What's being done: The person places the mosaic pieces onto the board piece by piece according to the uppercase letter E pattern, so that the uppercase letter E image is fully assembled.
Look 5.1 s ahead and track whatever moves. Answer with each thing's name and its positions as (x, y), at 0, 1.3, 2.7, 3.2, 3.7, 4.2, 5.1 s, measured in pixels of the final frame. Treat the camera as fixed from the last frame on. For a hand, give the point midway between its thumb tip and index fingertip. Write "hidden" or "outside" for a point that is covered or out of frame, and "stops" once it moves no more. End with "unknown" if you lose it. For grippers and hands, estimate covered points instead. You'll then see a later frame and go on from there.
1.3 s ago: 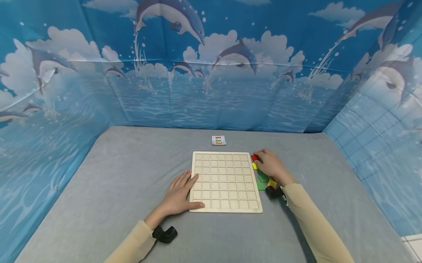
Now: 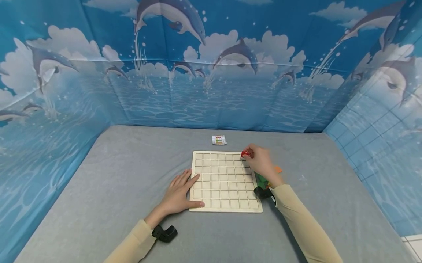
red square tile: (245, 153) (214, 163) stops
red square tile: hidden (270, 170) (270, 170) (270, 169) (269, 169) (251, 164) (223, 163)
right hand: (250, 155) (224, 162) (278, 173) (277, 172) (275, 170) (258, 164) (230, 162)

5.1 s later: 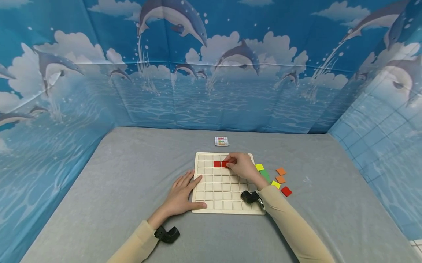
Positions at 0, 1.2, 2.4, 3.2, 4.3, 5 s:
red square tile: (286, 191) (286, 191) (286, 191) (288, 190) (264, 169) (236, 164)
right hand: (232, 163) (236, 174) (291, 193) (293, 193) (269, 169) (243, 163)

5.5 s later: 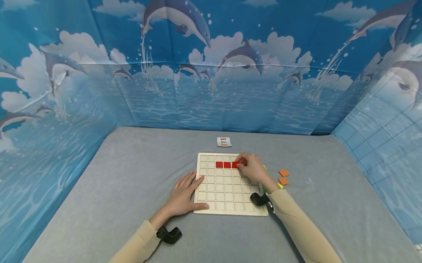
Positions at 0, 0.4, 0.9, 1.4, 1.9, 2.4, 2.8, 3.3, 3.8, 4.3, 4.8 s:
yellow square tile: (261, 168) (261, 168) (261, 168) (261, 168) (261, 168) (263, 169) (263, 169) (261, 168) (241, 170) (222, 174) (220, 173)
right hand: (243, 164) (243, 164) (242, 165) (245, 170) (263, 167) (266, 169) (268, 170) (267, 169) (247, 171) (229, 173) (227, 171)

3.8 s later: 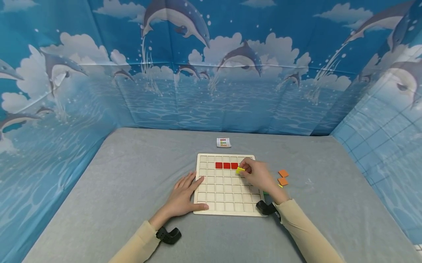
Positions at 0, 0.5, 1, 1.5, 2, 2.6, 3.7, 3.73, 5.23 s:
yellow square tile: (240, 170) (221, 174) stops
green square tile: hidden (269, 176) (269, 176) (269, 176) (269, 176) (269, 176) (268, 176) (268, 176) (229, 177)
right hand: (246, 171) (228, 172) (226, 171) (226, 170) (227, 174) (243, 180) (273, 177) (273, 177) (236, 178)

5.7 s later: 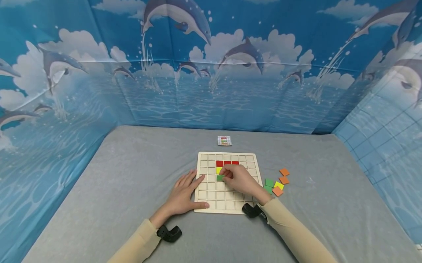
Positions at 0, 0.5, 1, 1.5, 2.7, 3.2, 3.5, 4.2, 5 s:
green square tile: (270, 183) (270, 183) (270, 183) (270, 183) (270, 181) (268, 178) (267, 177) (249, 175) (229, 178)
right hand: (228, 178) (227, 177) (227, 177) (227, 186) (272, 180) (273, 179) (271, 178) (254, 176) (237, 177)

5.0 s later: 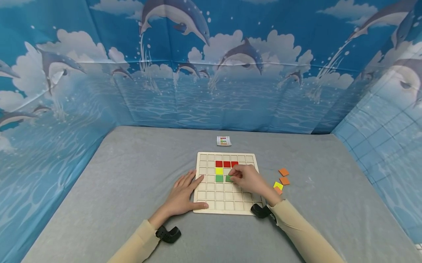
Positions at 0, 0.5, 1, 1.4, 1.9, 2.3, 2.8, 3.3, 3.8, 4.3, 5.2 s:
green square tile: (267, 190) (267, 190) (267, 190) (267, 190) (267, 190) (266, 192) (266, 187) (267, 174) (256, 168) (240, 177) (237, 177)
right hand: (236, 178) (234, 178) (236, 179) (245, 179) (267, 182) (270, 192) (271, 188) (271, 175) (261, 170) (247, 176) (244, 176)

